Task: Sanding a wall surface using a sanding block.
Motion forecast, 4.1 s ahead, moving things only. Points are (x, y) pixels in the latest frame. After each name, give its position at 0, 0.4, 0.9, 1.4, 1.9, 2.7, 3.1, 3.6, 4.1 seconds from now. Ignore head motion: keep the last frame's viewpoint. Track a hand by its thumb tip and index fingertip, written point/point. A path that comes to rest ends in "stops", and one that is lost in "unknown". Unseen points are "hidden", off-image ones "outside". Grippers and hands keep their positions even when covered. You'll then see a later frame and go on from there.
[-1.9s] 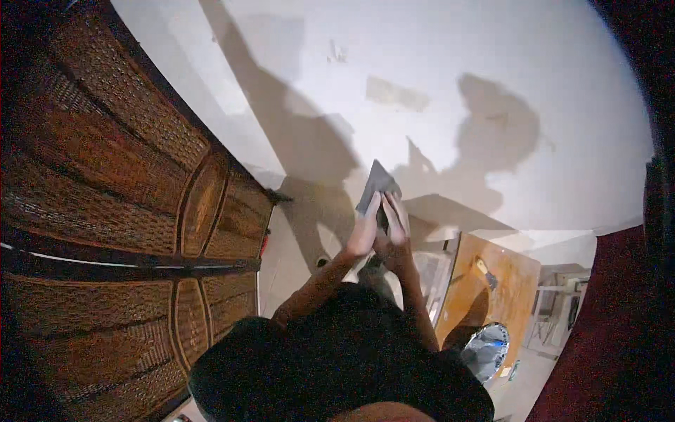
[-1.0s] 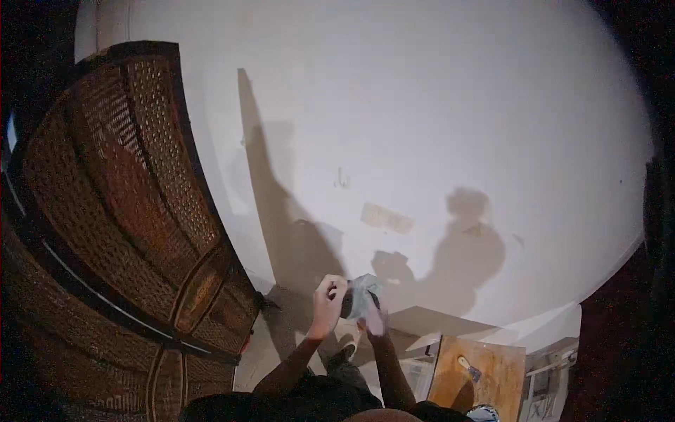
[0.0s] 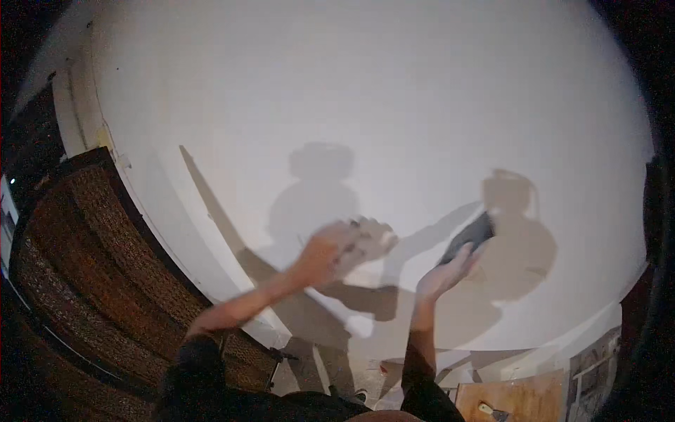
gray-green sandpaper sheet: (469, 237) (512, 85) (397, 38) (300, 29) (305, 54) (256, 97) outside (260, 33) (243, 113)
left hand: (362, 252)/(365, 235) (276, 131)/(270, 113) (271, 122)/(265, 107) (286, 135)/(279, 123) (286, 143)/(273, 132) (266, 152)/(248, 146) (269, 149)/(251, 144) (258, 157)/(246, 152) (255, 157)/(243, 151)
right hand: (474, 245)/(479, 235) (489, 78)/(494, 46) (373, 40)/(366, 6) (282, 42)/(266, 18) (298, 80)/(277, 62) (258, 113)/(239, 109) outside (253, 60)/(255, 55) (250, 124)/(245, 120)

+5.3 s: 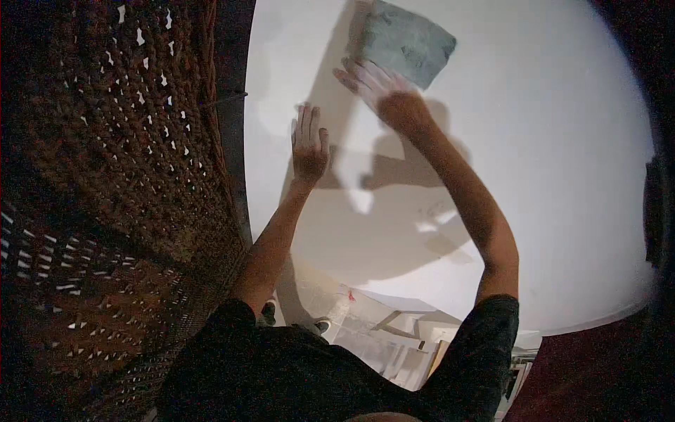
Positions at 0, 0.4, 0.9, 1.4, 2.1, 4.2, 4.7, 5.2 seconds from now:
gray-green sandpaper sheet: (405, 42) (308, 14) (349, 138) (357, 296) (549, 209) (611, 197) (590, 264) (558, 207)
left hand: (322, 126)/(316, 105) (326, 26)/(307, 16) (348, 147)/(337, 134) (346, 300)/(350, 295) (344, 249)/(342, 242) (489, 217)/(494, 189) (515, 280)/(528, 261) (535, 269)/(546, 259)
right hand: (376, 93)/(355, 78) (357, 61)/(356, 40) (353, 238)/(350, 232) (373, 304)/(359, 293) (541, 202)/(552, 196) (588, 185)/(599, 188) (584, 264)/(590, 267) (553, 221)/(563, 209)

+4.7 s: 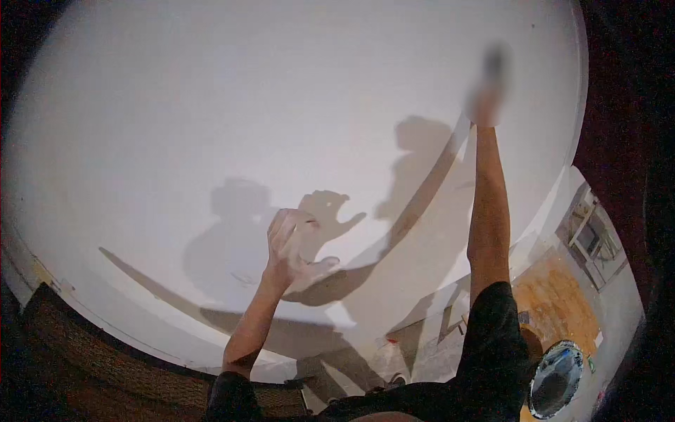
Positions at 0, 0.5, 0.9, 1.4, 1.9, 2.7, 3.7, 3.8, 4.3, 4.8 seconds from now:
gray-green sandpaper sheet: (494, 68) (372, 107) (386, 39) (470, 1) (260, 32) outside (382, 220) (460, 191) (360, 249) (330, 391)
left hand: (351, 254)/(329, 226) (368, 211)/(351, 191) (331, 166)/(322, 159) (279, 154)/(271, 149) (221, 144)/(207, 138) (223, 215)/(210, 199) (417, 274)/(423, 261) (393, 289)/(394, 275) (329, 344)/(321, 332) (333, 392)/(321, 389)
right hand: (489, 79)/(500, 69) (388, 121)/(381, 98) (385, 76)/(379, 57) (449, 12)/outside (299, 40)/(287, 30) (428, 4)/outside (399, 222)/(388, 208) (461, 198)/(469, 184) (361, 255)/(363, 235) (335, 404)/(334, 397)

